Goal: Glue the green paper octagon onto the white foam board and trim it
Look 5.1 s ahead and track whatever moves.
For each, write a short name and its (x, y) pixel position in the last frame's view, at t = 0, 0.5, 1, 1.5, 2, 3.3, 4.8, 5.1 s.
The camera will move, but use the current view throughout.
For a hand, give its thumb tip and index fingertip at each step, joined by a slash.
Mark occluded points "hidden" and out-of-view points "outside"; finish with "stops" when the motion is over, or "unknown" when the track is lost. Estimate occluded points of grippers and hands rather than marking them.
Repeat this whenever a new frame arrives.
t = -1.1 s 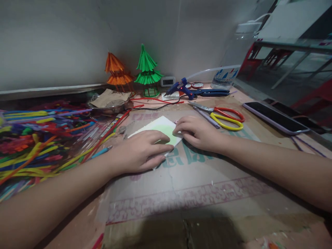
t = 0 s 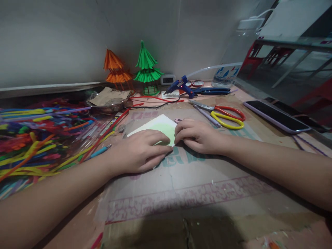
blue hot glue gun: (178, 85) (178, 85) (178, 85) (178, 85) (178, 85) (179, 85) (196, 134) (193, 135)
left hand: (163, 155)/(173, 151) (162, 156)/(171, 153) (164, 156)/(170, 151) (165, 158)/(173, 150) (165, 157)/(174, 145) (164, 153)/(171, 145) (160, 150)/(166, 139) (160, 150)/(166, 139)
right hand: (182, 139)/(176, 146) (182, 139)/(176, 146) (182, 139)/(177, 146) (182, 138)/(176, 146) (182, 136)/(175, 142) (180, 93)/(182, 90) (192, 148)/(191, 143) (187, 150)/(188, 144)

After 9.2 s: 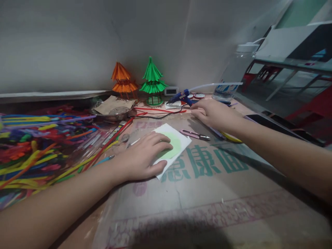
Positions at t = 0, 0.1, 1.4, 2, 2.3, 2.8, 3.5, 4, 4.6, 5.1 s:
left hand: (166, 163)/(173, 151) (166, 162)/(172, 152) (169, 162)/(176, 157) (166, 153)/(162, 148) (163, 148)/(162, 149) (171, 161)/(173, 157) (171, 164)/(168, 157) (173, 164)/(175, 160) (172, 165)/(174, 160) (166, 151)/(163, 151)
right hand: (192, 112)/(190, 112) (191, 125)/(187, 121) (188, 135)/(188, 132) (188, 135)/(188, 132) (188, 135)/(188, 132) (188, 142)/(185, 139) (187, 150)/(183, 152) stops

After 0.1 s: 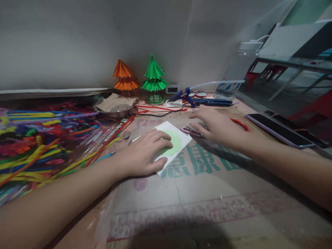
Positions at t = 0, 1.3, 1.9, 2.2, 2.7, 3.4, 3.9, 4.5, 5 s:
left hand: (166, 160)/(173, 150) (169, 160)/(176, 155) (166, 151)/(163, 146) (164, 146)/(163, 147) (172, 159)/(174, 155) (171, 161)/(168, 155) (173, 162)/(175, 158) (173, 163)/(174, 158) (167, 148)/(163, 148)
right hand: (192, 124)/(188, 119) (189, 133)/(189, 131) (189, 134)/(189, 131) (189, 133)/(189, 131) (189, 140)/(186, 137) (187, 148)/(183, 149) stops

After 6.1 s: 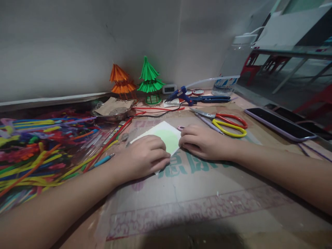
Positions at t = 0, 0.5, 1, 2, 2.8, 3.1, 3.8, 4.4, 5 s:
white foam board with green paper octagon: (161, 141) (161, 141) (161, 141) (167, 136) (172, 129) (172, 128) (169, 133) (168, 135) (167, 162)
left hand: (169, 160)/(168, 159) (169, 160)/(176, 150) (164, 148)/(158, 128) (159, 136)/(155, 115) (165, 139)/(160, 142) unknown
right hand: (183, 146)/(181, 148) (185, 142)/(179, 143) (184, 136)/(179, 135) (180, 136)/(175, 136) (184, 139)/(175, 119) (185, 135)/(177, 126) (179, 149)/(171, 130) (177, 143)/(169, 123) (181, 143)/(180, 144)

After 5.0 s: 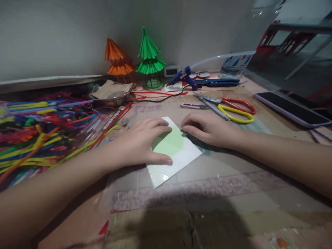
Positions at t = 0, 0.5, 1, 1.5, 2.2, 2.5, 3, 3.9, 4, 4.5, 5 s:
white foam board with green paper octagon: (168, 147) (169, 148) (167, 144) (166, 142) (165, 139) stops
small pink thread snips: (195, 106) (195, 106) (195, 106) (195, 106) (195, 106) (195, 106) (188, 112) (182, 138) (178, 141) stops
left hand: (171, 165)/(172, 131) (175, 159)/(171, 136) (172, 151)/(171, 133) (171, 153)/(169, 130) (166, 140)/(168, 129) (166, 140)/(167, 126) (161, 132)/(167, 127) stops
right hand: (183, 128)/(182, 129) (182, 133)/(178, 133) (183, 130)/(178, 131) (183, 130)/(178, 130) (183, 136)/(180, 134) (189, 115)/(183, 112) (190, 112)/(189, 114) (187, 138)/(174, 133) (186, 142)/(177, 142) (184, 144)/(184, 147) (185, 144)/(183, 146)

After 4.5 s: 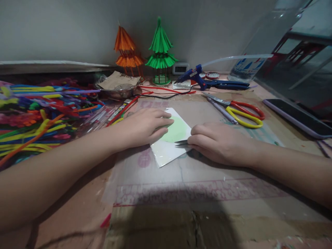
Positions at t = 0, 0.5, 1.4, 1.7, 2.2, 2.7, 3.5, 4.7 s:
white foam board with green paper octagon: (170, 136) (170, 136) (170, 136) (170, 136) (170, 136) (171, 137) (167, 124) (168, 126)
blue hot glue gun: (192, 74) (192, 74) (192, 74) (192, 74) (192, 74) (192, 74) (217, 68) (220, 126)
small pink thread snips: (186, 142) (185, 142) (191, 133) (192, 127) (197, 116) stops
left hand: (168, 129)/(173, 124) (168, 130)/(173, 124) (176, 147)/(171, 126) (174, 141)/(170, 127) (175, 141)/(171, 124) (165, 161)/(173, 124) (167, 142)/(168, 118) (168, 153)/(175, 123)
right hand: (192, 143)/(191, 146) (192, 143)/(190, 146) (194, 135)/(193, 135) (192, 128)/(192, 128) (198, 117)/(193, 117) (205, 94)/(203, 87) (207, 79)/(204, 84) (203, 135)/(204, 131)

